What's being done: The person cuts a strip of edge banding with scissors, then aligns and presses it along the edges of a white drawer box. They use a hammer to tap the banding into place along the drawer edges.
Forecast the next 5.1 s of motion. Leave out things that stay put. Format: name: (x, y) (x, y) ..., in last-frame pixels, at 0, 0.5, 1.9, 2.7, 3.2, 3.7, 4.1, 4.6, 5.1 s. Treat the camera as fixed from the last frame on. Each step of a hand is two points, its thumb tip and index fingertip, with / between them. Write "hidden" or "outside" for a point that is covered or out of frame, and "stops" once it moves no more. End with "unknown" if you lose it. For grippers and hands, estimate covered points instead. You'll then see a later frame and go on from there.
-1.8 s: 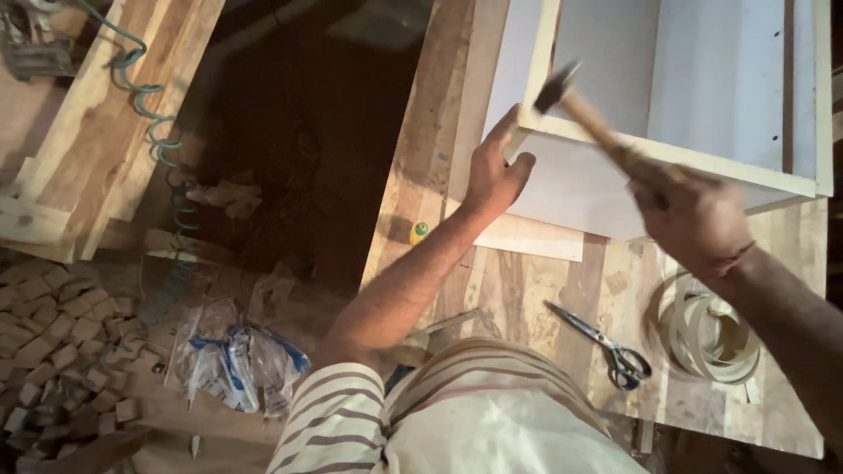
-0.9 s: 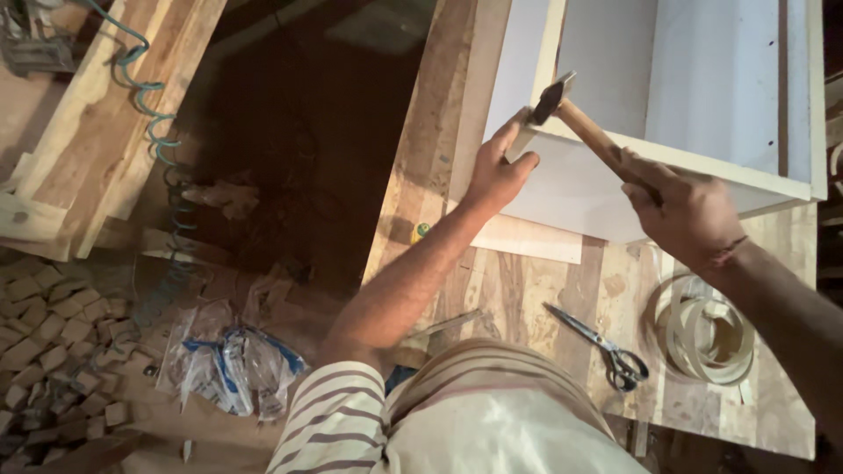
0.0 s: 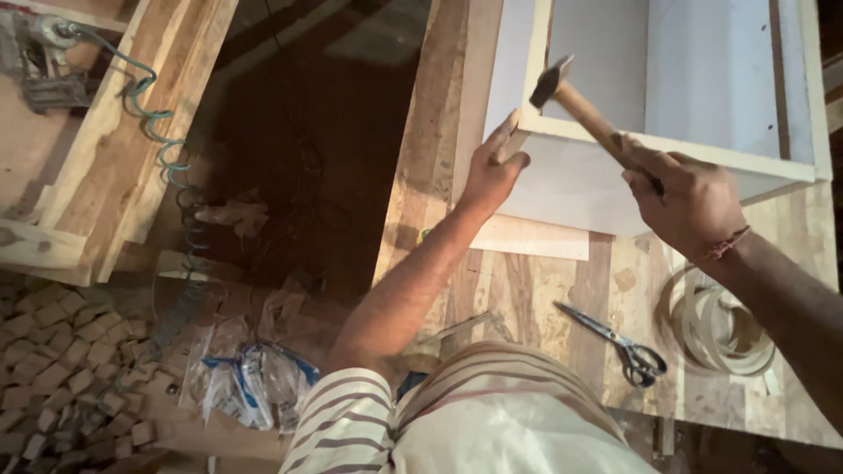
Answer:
wooden-handled hammer: (593, 122) (590, 131) (722, 152) (748, 154) (809, 158) (830, 163) (822, 171) (802, 157) (715, 145)
left hand: (526, 158)/(518, 112) (530, 162)/(517, 113) (578, 172)/(587, 115) (579, 173)/(573, 110) (572, 168)/(569, 114) (570, 166)/(568, 113) (565, 164)/(565, 110) (570, 164)/(567, 106) (572, 167)/(571, 111)
right hand: (623, 175)/(617, 144) (624, 179)/(616, 152) (748, 191)/(753, 161) (775, 183)/(758, 160) (833, 184)/(821, 163) (842, 203)/(834, 180) outside/(840, 180) (820, 195)/(813, 172) (744, 170)/(731, 150)

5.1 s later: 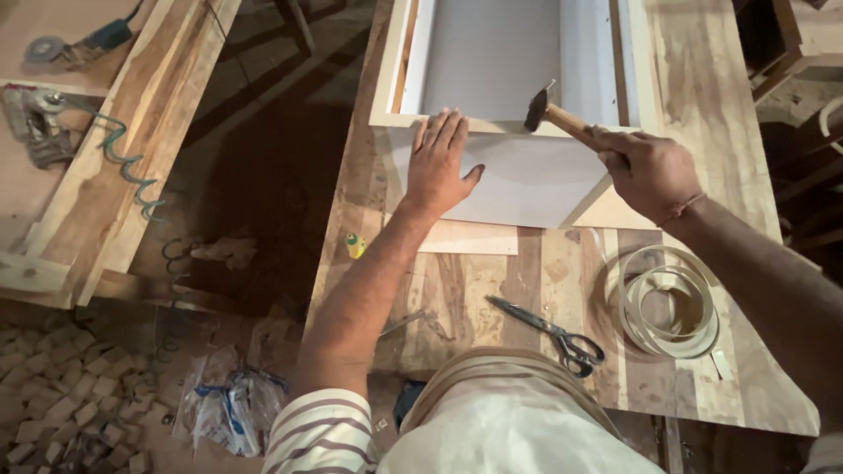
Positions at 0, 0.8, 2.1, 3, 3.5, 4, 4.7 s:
wooden-handled hammer: (576, 128) (511, 124) (444, 121) (532, 132) (579, 132) (634, 121) (672, 144)
left hand: (480, 168)/(463, 119) (456, 170)/(436, 119) (390, 165)/(362, 119) (471, 181)/(465, 127) (480, 182)/(470, 126) (485, 181)/(476, 121) (479, 181)/(467, 121)
right hand: (605, 144)/(590, 130) (540, 139)/(531, 124) (471, 137)/(460, 120) (559, 150)/(551, 132) (600, 160)/(595, 140) (650, 158)/(640, 144) (699, 171)/(694, 151)

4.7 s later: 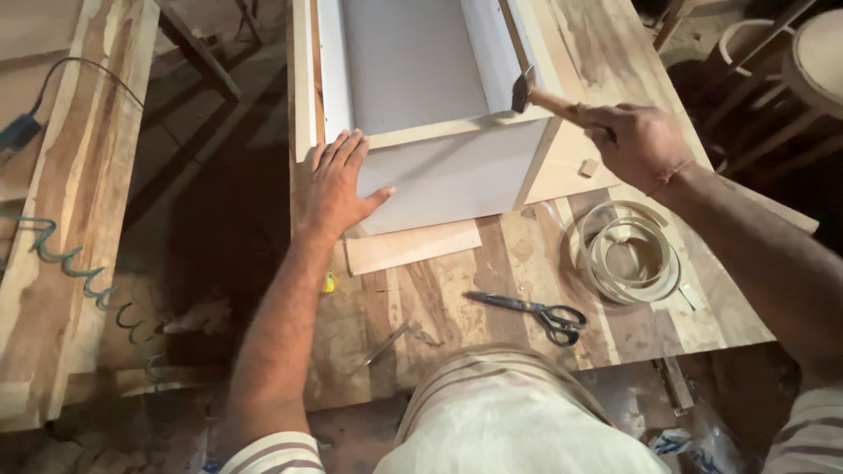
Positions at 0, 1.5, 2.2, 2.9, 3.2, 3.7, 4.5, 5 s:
wooden-handled hammer: (558, 107) (551, 282) stops
left hand: (392, 191)/(363, 136) (549, 155)/(549, 105) (553, 164)/(548, 113) (553, 167)/(548, 113) (549, 167)/(549, 106) (552, 164)/(548, 96) (553, 172)/(555, 112) (511, 162)/(495, 107)
right hand: (590, 126)/(581, 108) (565, 294)/(569, 282) (567, 301)/(573, 290) (561, 300)/(570, 291) (561, 300)/(571, 289) (562, 302)/(571, 286) (560, 301)/(571, 287) (556, 295)/(566, 290)

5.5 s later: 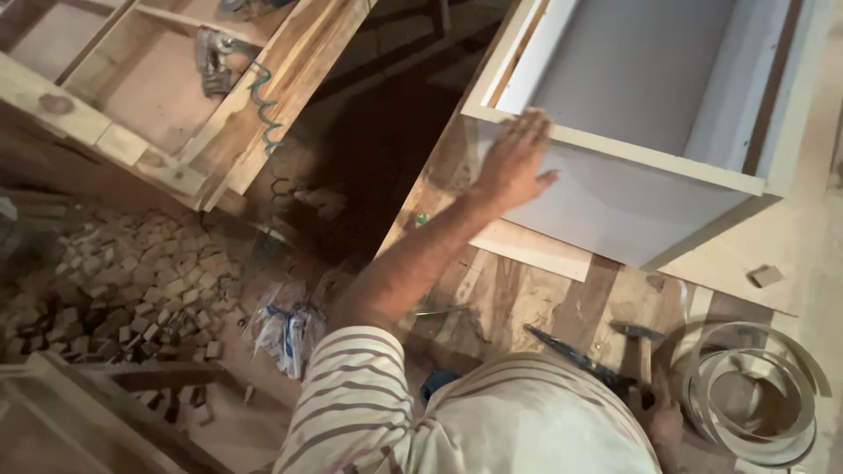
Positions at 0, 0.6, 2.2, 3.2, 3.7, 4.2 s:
wooden-handled hammer: (644, 362) (633, 355) (596, 366) (560, 345) stops
roll of cream edge banding: (751, 399) (751, 399) (751, 399) (819, 392) (745, 364) (668, 364)
left hand: (562, 173)/(549, 115) (553, 172)/(538, 114) (351, 335)/(349, 338) (387, 387)/(378, 400) (358, 381)/(352, 385) (411, 306)/(408, 302)
right hand: (628, 379)/(643, 374) (619, 374)/(642, 360) (606, 389)/(620, 391) (729, 396)/(775, 410) (728, 381)/(764, 386) (692, 412)/(696, 415)

